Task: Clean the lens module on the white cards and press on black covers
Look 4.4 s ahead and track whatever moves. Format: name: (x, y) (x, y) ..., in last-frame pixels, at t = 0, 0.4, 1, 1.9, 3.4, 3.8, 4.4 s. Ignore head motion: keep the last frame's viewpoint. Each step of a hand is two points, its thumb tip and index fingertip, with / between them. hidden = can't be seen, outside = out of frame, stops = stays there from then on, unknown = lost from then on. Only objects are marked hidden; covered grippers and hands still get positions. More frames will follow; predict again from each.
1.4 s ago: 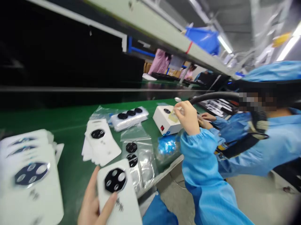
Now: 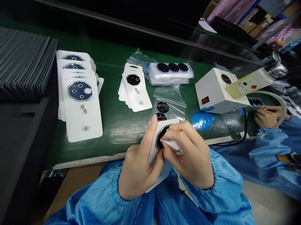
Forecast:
white card with octagonal lens module: (161, 155) (162, 160) (162, 159) (165, 162) (170, 169) (168, 170) (165, 162)
white cleaning wipe: (173, 146) (182, 150) (175, 150) (178, 153) (208, 184) (195, 173) (182, 161)
left hand: (162, 147)/(153, 119) (161, 152)/(151, 115) (161, 155)/(155, 117) (163, 155)/(155, 117) (168, 163)/(149, 117) (165, 161)/(148, 116) (159, 157)/(144, 114)
right hand: (167, 140)/(163, 144) (173, 141)/(171, 145) (168, 142)/(165, 147) (170, 143)/(168, 146) (185, 170)/(203, 191) unknown

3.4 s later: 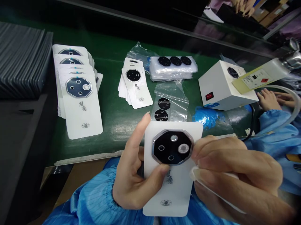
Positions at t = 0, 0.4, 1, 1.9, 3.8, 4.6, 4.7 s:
white card with octagonal lens module: (170, 170) (167, 171) (164, 161) (167, 164) (164, 141) (154, 157) (143, 150)
white cleaning wipe: (212, 187) (197, 174) (183, 161) (215, 173) (177, 151) (198, 153) (201, 154)
left hand: (168, 163)/(148, 114) (165, 160)/(147, 112) (159, 155)/(142, 110) (163, 159)/(140, 109) (159, 154)/(146, 123) (150, 148)/(128, 102) (137, 138)/(110, 99)

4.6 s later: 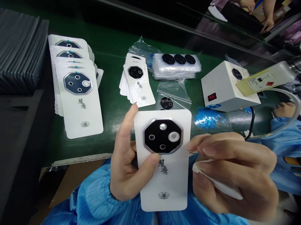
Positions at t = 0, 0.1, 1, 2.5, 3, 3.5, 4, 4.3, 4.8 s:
white card with octagonal lens module: (163, 162) (150, 154) (156, 165) (155, 163) (155, 163) (157, 160) (157, 156) stops
black lens cover: (163, 114) (163, 114) (163, 114) (163, 109) (173, 108) (193, 129) (175, 130) (162, 133) (162, 135)
left hand: (156, 152)/(135, 103) (142, 141)/(114, 98) (154, 157)/(128, 110) (152, 153)/(128, 106) (152, 152)/(128, 105) (155, 152)/(140, 107) (144, 134)/(139, 104) (143, 135)/(145, 109) (147, 137)/(145, 110)

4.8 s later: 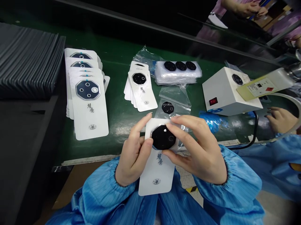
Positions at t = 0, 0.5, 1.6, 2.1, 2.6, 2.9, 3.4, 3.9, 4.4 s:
white card with octagonal lens module: (159, 157) (159, 159) (159, 160) (159, 162) (163, 167) (164, 171) (164, 171) (165, 170) (167, 169)
black lens cover: (164, 137) (164, 138) (163, 141) (163, 144) (166, 146) (168, 150) (168, 145) stops
left hand: (150, 139)/(148, 114) (151, 140)/(150, 115) (150, 142)/(151, 116) (149, 147)/(152, 120) (156, 154)/(154, 119) (156, 158)/(157, 121) (155, 150)/(152, 115) (158, 152)/(154, 114) (164, 154)/(152, 113)
right hand: (163, 148)/(168, 126) (165, 148)/(168, 128) (166, 151)/(167, 132) (165, 156)/(167, 137) (169, 158)/(171, 136) (173, 163)/(175, 138) (171, 156)/(171, 136) (170, 157)/(173, 134) (173, 158)/(174, 136)

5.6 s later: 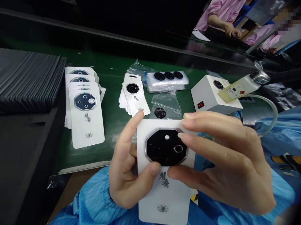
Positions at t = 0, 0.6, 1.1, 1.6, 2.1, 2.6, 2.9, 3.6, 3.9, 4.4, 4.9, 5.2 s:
white card with octagonal lens module: (165, 173) (169, 177) (170, 178) (167, 175) (161, 164) (158, 164) (160, 162) (157, 159) (155, 160) (151, 165) (145, 173) (146, 190)
black lens cover: (166, 147) (169, 147) (170, 146) (166, 145) (162, 141) (158, 138) (158, 137) (155, 134) (153, 135) (148, 139) (142, 148) (145, 162)
left hand: (161, 158)/(141, 110) (161, 157)/(144, 111) (164, 155)/(147, 111) (163, 158)/(143, 112) (157, 150)/(141, 117) (153, 145)/(138, 114) (155, 145)/(140, 114) (156, 143)/(140, 114) (154, 145)/(136, 116) (148, 149)/(130, 121) (130, 151)/(122, 129) (132, 154)/(134, 145)
right hand: (170, 166)/(179, 143) (181, 160)/(188, 147) (192, 151)/(191, 152) (190, 143)/(185, 145) (173, 132)/(178, 138) (165, 137)/(168, 142) (168, 140)/(162, 140) (157, 148)/(157, 145) (153, 148)/(152, 145) (148, 153)/(148, 150) (152, 154)/(151, 162) (148, 155)/(153, 160)

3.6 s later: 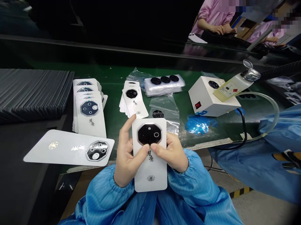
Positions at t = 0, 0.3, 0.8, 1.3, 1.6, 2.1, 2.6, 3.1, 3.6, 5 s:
white card with octagonal lens module: (150, 156) (148, 157) (145, 161) (138, 169) (140, 184) (129, 172) (138, 104) stops
black lens cover: (150, 134) (147, 135) (144, 139) (138, 147) (140, 160) (124, 147) (132, 92) stops
white card with octagonal lens module: (71, 149) (71, 149) (71, 149) (71, 149) (71, 149) (71, 149) (72, 149) (70, 153) (187, 170) (249, 191)
left hand: (149, 141)/(134, 116) (147, 143)/(130, 118) (142, 147)/(126, 122) (126, 149)/(119, 130) (128, 152)/(130, 144) (98, 148)/(96, 131) (104, 158)/(114, 133) (106, 154)/(113, 131) (221, 203)/(180, 137) (177, 169)/(185, 151)
right hand: (150, 146)/(151, 144) (147, 146)/(147, 144) (142, 151)/(143, 149) (144, 151)/(146, 160) (140, 152)/(148, 158) (133, 158)/(132, 147) (141, 97)/(142, 92) (139, 138)/(134, 126) (198, 185)/(167, 137) (275, 190)/(230, 155)

